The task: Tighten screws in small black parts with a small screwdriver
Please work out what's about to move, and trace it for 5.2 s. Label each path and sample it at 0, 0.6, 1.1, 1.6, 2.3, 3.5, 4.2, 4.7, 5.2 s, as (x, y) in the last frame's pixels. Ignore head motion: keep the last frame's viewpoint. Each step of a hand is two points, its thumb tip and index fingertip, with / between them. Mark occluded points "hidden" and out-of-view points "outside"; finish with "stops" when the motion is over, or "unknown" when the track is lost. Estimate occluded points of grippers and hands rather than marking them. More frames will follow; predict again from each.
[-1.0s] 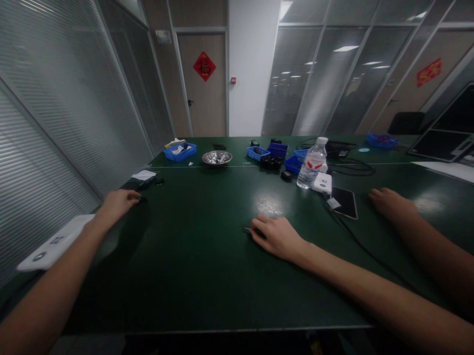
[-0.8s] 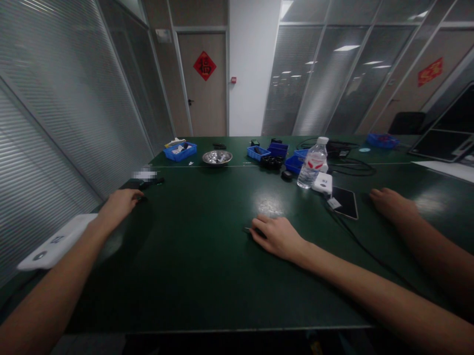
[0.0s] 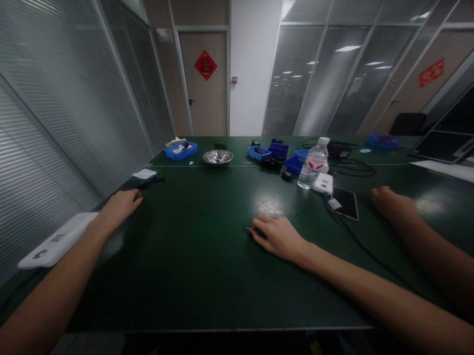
small black plastic part: (139, 198) hidden hidden hidden hidden (144, 198) (144, 198) (144, 199) (203, 215)

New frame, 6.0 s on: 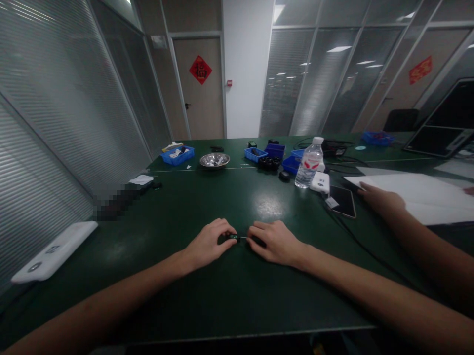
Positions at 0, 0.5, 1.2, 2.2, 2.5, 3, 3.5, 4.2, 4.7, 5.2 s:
left hand: (237, 243)/(239, 239) (237, 243)/(238, 240) (235, 243)/(239, 240) (236, 242)/(244, 234) (237, 244)/(246, 238) (238, 247)/(247, 242) (242, 246)/(248, 241) (227, 235)/(241, 229) (231, 245)/(235, 244) (230, 245)/(241, 238)

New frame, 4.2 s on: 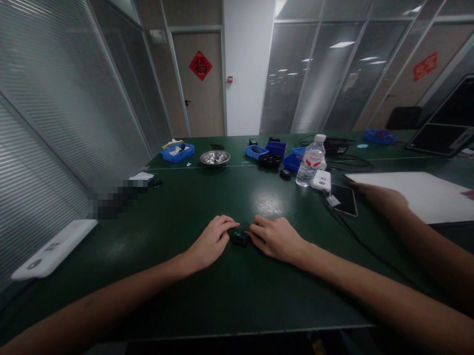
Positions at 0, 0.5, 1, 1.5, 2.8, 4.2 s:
small black plastic part: (237, 238) (228, 244) (233, 239) (192, 210) (127, 206) hidden
left hand: (228, 233)/(242, 228) (232, 243)/(236, 242) (231, 243)/(242, 236) (194, 211)/(196, 206) (132, 206)/(132, 203) (124, 206)/(124, 204)

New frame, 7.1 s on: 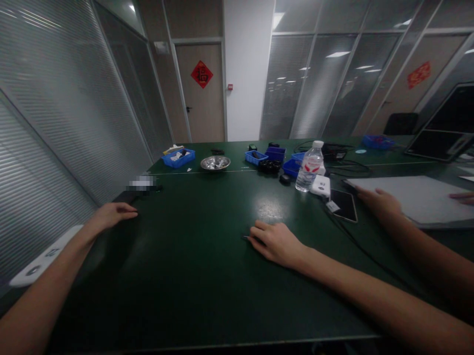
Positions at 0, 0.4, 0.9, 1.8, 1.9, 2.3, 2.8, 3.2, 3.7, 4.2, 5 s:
small black plastic part: hidden hidden hidden (123, 202) (123, 202) (123, 201) (124, 199) (129, 200) (131, 204) (132, 204) (227, 238)

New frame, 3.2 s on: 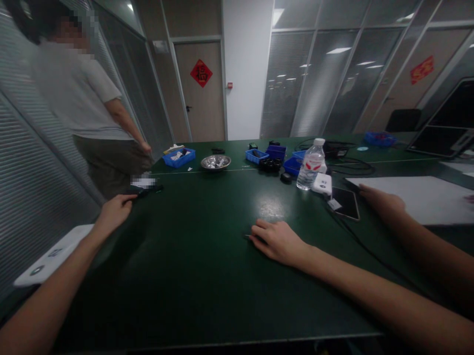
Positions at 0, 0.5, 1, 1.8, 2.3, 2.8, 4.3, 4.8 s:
small black plastic part: (130, 200) (133, 204) (134, 204) (229, 237) (230, 241) (232, 242) (233, 239) (235, 244)
left hand: (132, 202)/(136, 198) (139, 205)/(139, 201) (140, 204)/(140, 202) (238, 245)/(240, 239) (239, 248)/(242, 240) (238, 247)/(242, 242) (236, 243)/(244, 236) (238, 249)/(247, 243)

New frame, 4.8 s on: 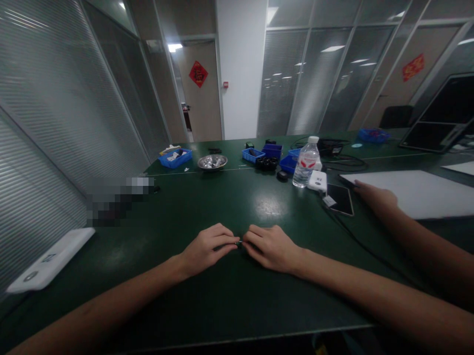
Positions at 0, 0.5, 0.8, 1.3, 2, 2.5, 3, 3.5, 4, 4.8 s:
small screwdriver: (253, 245) (252, 241) (254, 239) (257, 231) stops
small black plastic part: (230, 244) (230, 243) (230, 244) (229, 251) (180, 218) (129, 212) stops
left hand: (234, 248)/(242, 242) (234, 250)/(243, 237) (236, 249)/(245, 237) (235, 258)/(241, 253) (179, 222)/(184, 214) (132, 213)/(133, 209) (133, 212)/(132, 213) (131, 214)/(133, 210) stops
right hand: (248, 247)/(246, 244) (247, 242)/(245, 240) (249, 239)/(249, 237) (252, 231)/(255, 230) stops

